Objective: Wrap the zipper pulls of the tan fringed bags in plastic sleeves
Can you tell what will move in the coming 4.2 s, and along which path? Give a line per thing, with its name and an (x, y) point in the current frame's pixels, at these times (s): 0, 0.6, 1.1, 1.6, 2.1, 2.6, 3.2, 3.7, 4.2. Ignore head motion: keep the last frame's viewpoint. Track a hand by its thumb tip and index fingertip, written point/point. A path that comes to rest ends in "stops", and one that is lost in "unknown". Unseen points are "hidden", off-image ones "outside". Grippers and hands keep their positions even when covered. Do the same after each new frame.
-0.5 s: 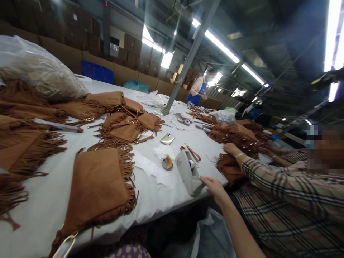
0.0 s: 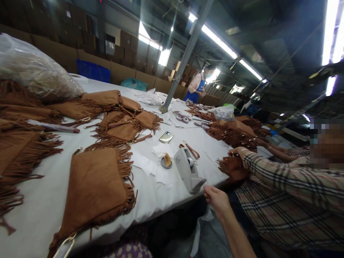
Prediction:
tan fringed bag with wrist strap: hidden (90, 183) (85, 186) (83, 186) (84, 186) (88, 186) (83, 187) (98, 184) (91, 187)
right hand: (203, 183)/(201, 186) (91, 253)/outside outside outside outside outside/(66, 241) (45, 256)/outside (112, 230)/(111, 216) (120, 213)/(117, 205)

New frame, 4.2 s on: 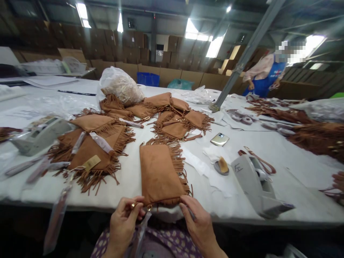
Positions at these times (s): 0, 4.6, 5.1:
tan fringed bag with wrist strap: (161, 174) hidden (149, 171)
white translucent wrapping sleeve: hidden (205, 181) (182, 190)
right hand: (183, 205)/(179, 197) (205, 172)/(208, 181) (185, 192)/(185, 200)

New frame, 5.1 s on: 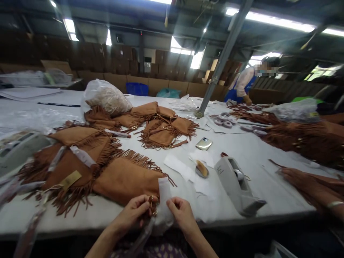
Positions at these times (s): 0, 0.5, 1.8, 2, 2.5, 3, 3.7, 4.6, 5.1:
tan fringed bag with wrist strap: (131, 181) (129, 181) (130, 181) (130, 180) (129, 179) (130, 181) (137, 169) (140, 174) (143, 177)
white translucent wrapping sleeve: (164, 197) (153, 208) (160, 207) (158, 208) (162, 210) (164, 208) (185, 171) (167, 191) (146, 215)
left hand: (151, 201)/(153, 206) (151, 202)/(148, 208) (152, 206)/(155, 210) (152, 207)/(153, 209) (147, 215)/(149, 197) (140, 216)/(146, 207) (163, 185)/(167, 188) (161, 196)/(160, 176) (141, 208)/(140, 218)
right hand: (167, 199)/(168, 208) (154, 213)/(157, 220) (159, 197)/(157, 206) (156, 202)/(156, 212) (151, 213)/(149, 210) (153, 217)/(152, 209) (170, 176)/(173, 182) (162, 196)/(162, 195) (152, 206)/(149, 208)

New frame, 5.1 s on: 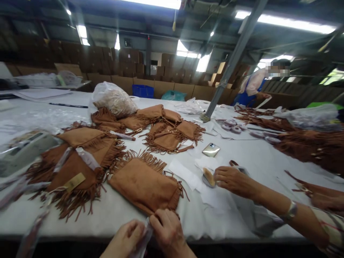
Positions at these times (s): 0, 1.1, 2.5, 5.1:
tan fringed bag with wrist strap: (145, 186) (144, 185) (144, 183) (137, 192)
white translucent wrapping sleeve: (147, 229) (147, 223) (143, 228) (138, 240)
left hand: (142, 221)/(140, 232) (147, 212)/(147, 225) (145, 218)/(141, 210) (145, 237)/(144, 242)
right hand: (154, 220)/(150, 222) (158, 222)/(154, 216) (145, 223)/(144, 226) (265, 249)/(263, 255)

